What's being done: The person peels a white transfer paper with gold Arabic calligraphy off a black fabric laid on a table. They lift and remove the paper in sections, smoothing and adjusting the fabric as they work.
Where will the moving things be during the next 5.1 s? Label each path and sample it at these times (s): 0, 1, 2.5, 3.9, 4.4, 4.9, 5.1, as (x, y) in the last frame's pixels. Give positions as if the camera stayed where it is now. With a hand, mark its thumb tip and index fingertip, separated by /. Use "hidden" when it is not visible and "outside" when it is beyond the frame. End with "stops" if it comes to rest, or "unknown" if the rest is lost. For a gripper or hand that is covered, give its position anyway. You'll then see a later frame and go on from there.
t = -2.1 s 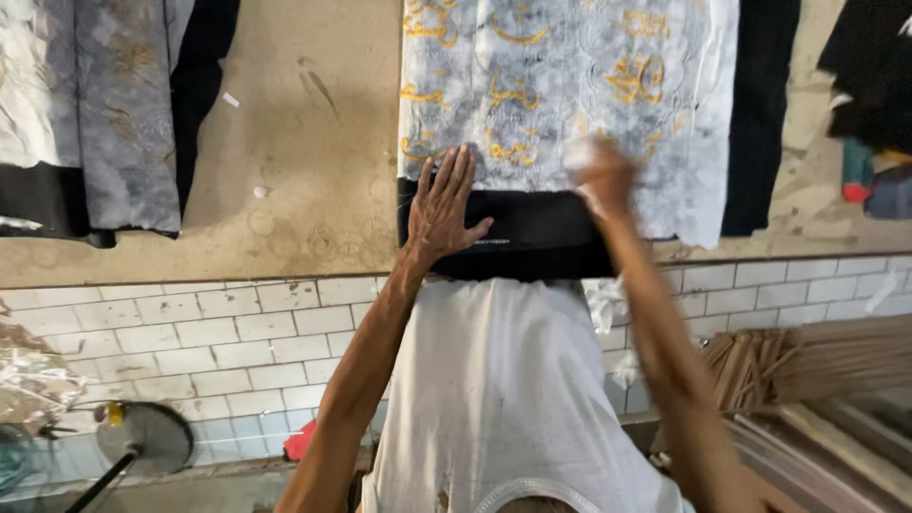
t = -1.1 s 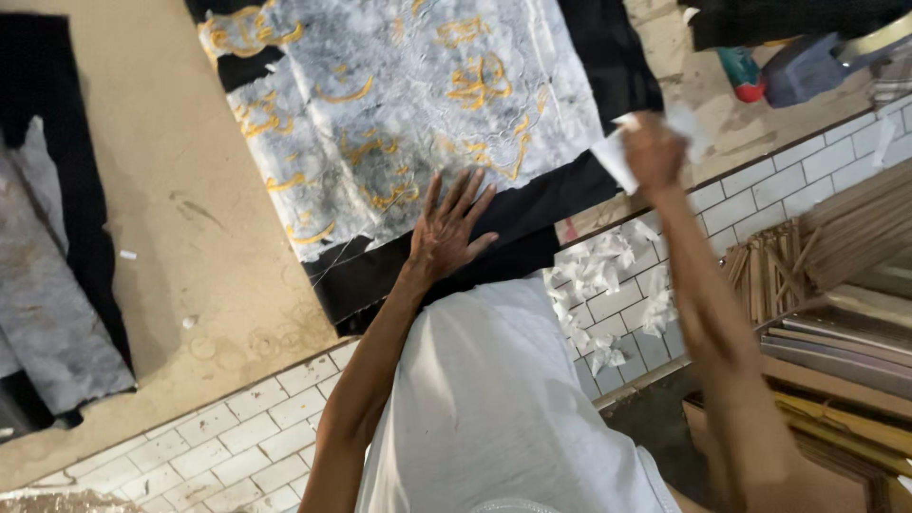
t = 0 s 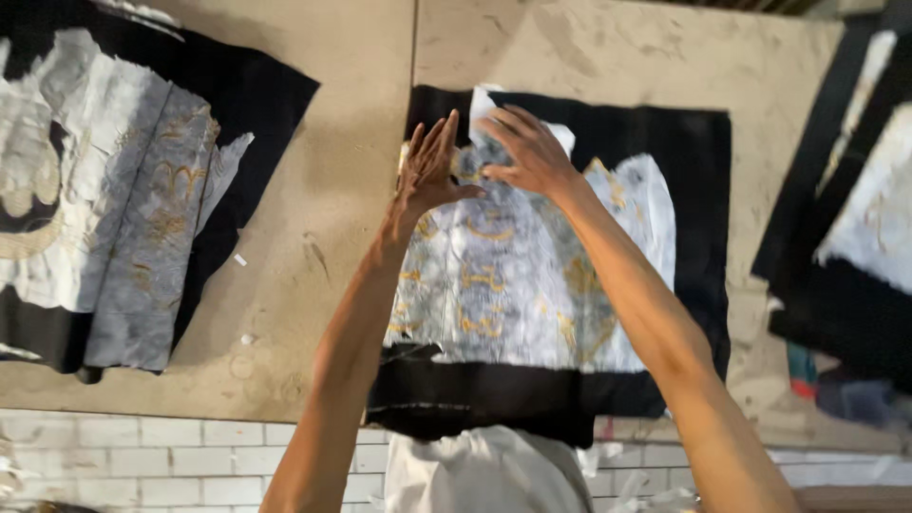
torn white paper strip: (648, 235) (648, 235) (643, 221) (737, 280) (740, 414) (758, 445) (765, 450)
left hand: (488, 195)/(463, 111) (496, 208)/(466, 111) (605, 255)/(620, 161) (603, 253)/(621, 167) (563, 419)/(588, 367) (596, 407)/(614, 364) (623, 414)/(638, 377)
right hand: (478, 174)/(475, 114) (583, 252)/(587, 221) (634, 236)/(643, 243) (719, 287)/(729, 295) (684, 386)/(701, 373) (701, 436)/(710, 431) (699, 422)/(737, 407)

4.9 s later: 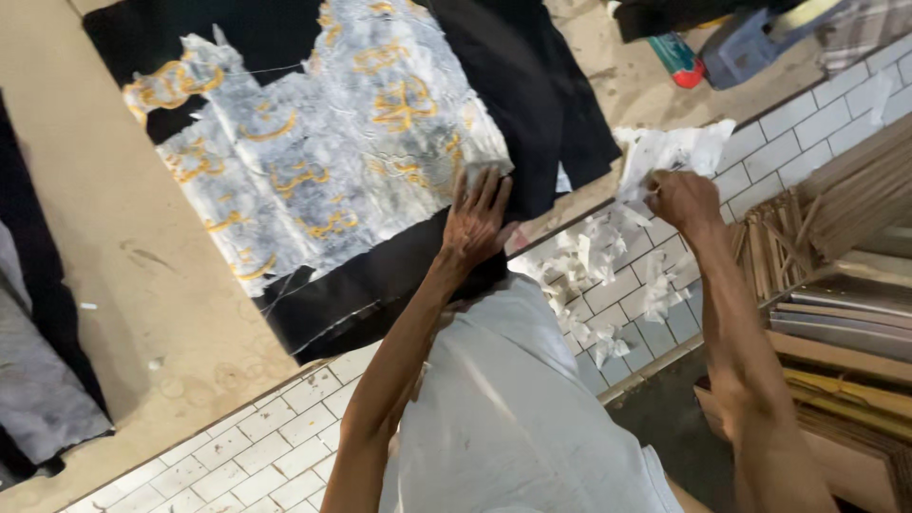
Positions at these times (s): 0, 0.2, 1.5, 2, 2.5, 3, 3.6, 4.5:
crumpled white paper wad: hidden hidden (299, 248) (304, 244) (337, 223) (343, 232) (405, 233) (463, 219)
left hand: (519, 224)/(509, 174) (545, 213)/(539, 170) unknown
right hand: (637, 188)/(644, 177) (620, 175)/(646, 137) (419, 272)/(403, 230) (381, 229)/(369, 225) (366, 242)/(362, 237) (510, 115)/(508, 106) (421, 215)/(412, 207) (472, 210)/(483, 180)

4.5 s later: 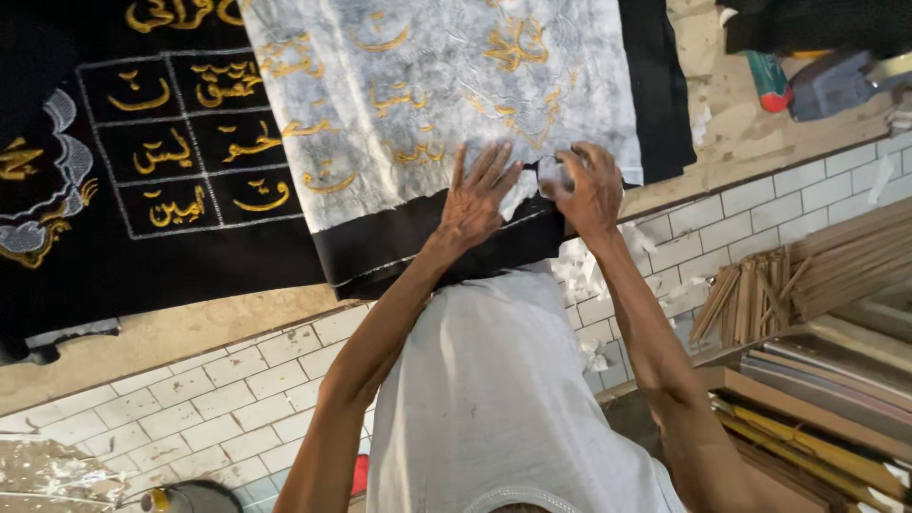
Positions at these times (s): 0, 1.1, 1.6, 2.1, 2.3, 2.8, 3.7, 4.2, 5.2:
crumpled white paper wad: (519, 192) (549, 171) (425, 47) outside outside outside outside outside outside
left hand: (486, 207)/(514, 162) (548, 193)/(563, 147) (445, 66)/(435, 39) outside outside outside outside outside outside
right hand: (537, 182)/(557, 155) (575, 163)/(562, 147) (566, 3)/outside outside outside (597, 374)/(604, 374) outside outside (641, 177)/(636, 178)

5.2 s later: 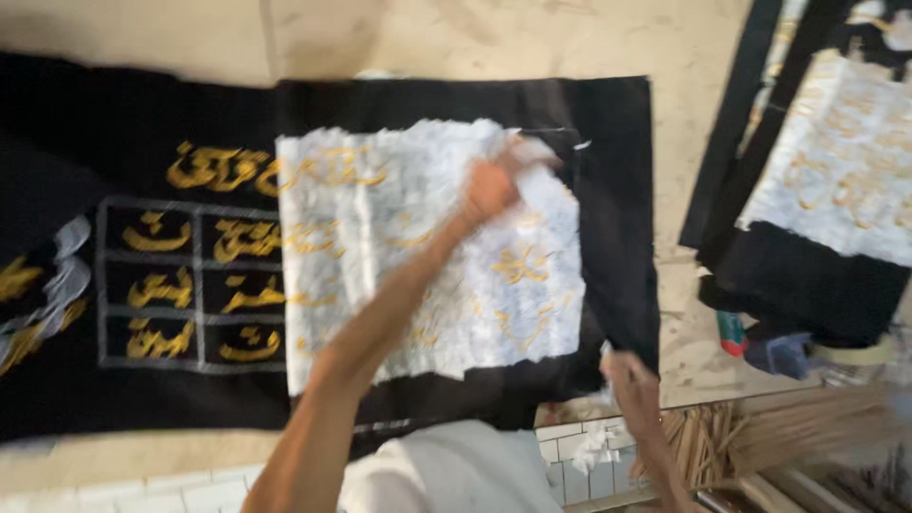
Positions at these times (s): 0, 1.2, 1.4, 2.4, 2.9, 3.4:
crumpled white paper wad: (532, 152) hidden hidden hidden (477, 234) hidden
left hand: (531, 197)/(554, 157) (408, 169)/(397, 106) (407, 169)/(397, 107) (401, 172)/(409, 113) (492, 239)/(486, 198) (554, 394)/(569, 371)
right hand: (611, 362)/(606, 359) (434, 129)/(437, 127) (492, 137)/(492, 137) (506, 122)/(507, 121) (657, 313)/(656, 313) (628, 363)/(647, 344)

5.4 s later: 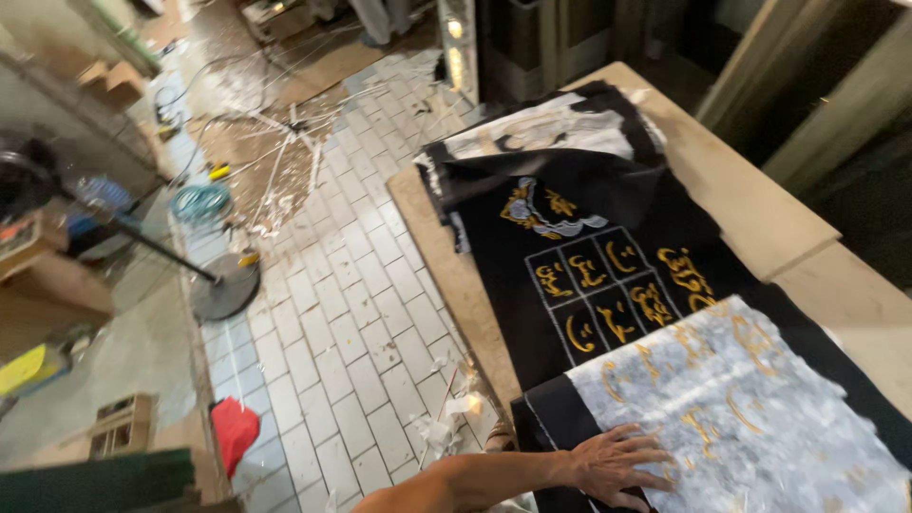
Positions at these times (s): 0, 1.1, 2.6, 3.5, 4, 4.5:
black embroidered fabric with white backing: (755, 427) (743, 489) (591, 265) stops
black embroidered fabric with white backing: hidden hidden outside (759, 505) (761, 492) (773, 493)
left hand: outside/(673, 491) outside unknown
right hand: (694, 484)/(713, 483) outside outside (580, 471)/(581, 459) (676, 498)/(676, 481) (676, 506)/(678, 493)

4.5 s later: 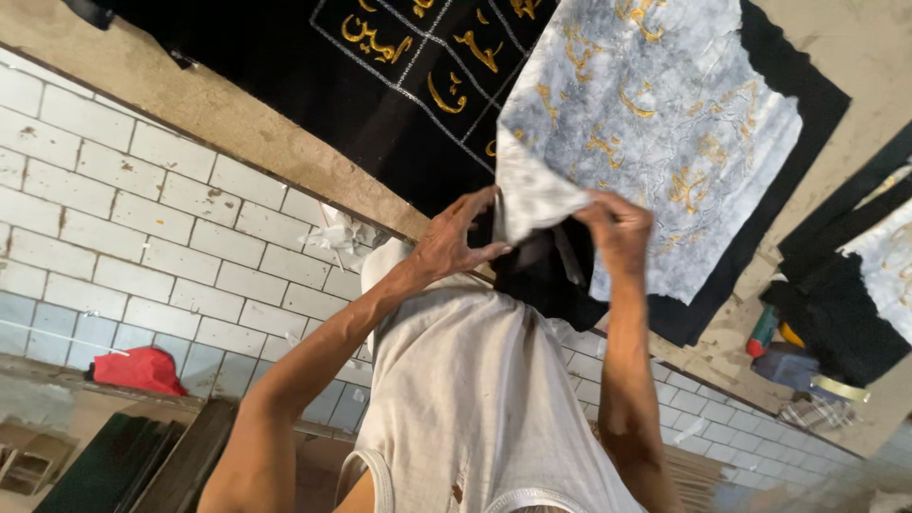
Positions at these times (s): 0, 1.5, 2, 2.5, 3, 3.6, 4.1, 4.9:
black embroidered fabric with white backing: (663, 150) (636, 164) stops
long white paper strip: hidden (689, 227) (689, 227) (668, 247) (609, 296) (580, 301) (521, 462) hidden
left hand: (505, 250)/(493, 190) (589, 280)/(624, 241) (686, 172)/(715, 136) (787, 133)/(815, 94) (755, 149)/(780, 116) (679, 235)/(706, 212) (596, 313)/(626, 265) (630, 251)/(626, 252)
right hand: (585, 204)/(583, 193) (687, 248)/(707, 254) (756, 140)/(793, 134) (718, 163)/(714, 165) (667, 291)/(672, 282) (623, 284)/(619, 295) (569, 398)/(573, 398) (614, 297)/(619, 297)

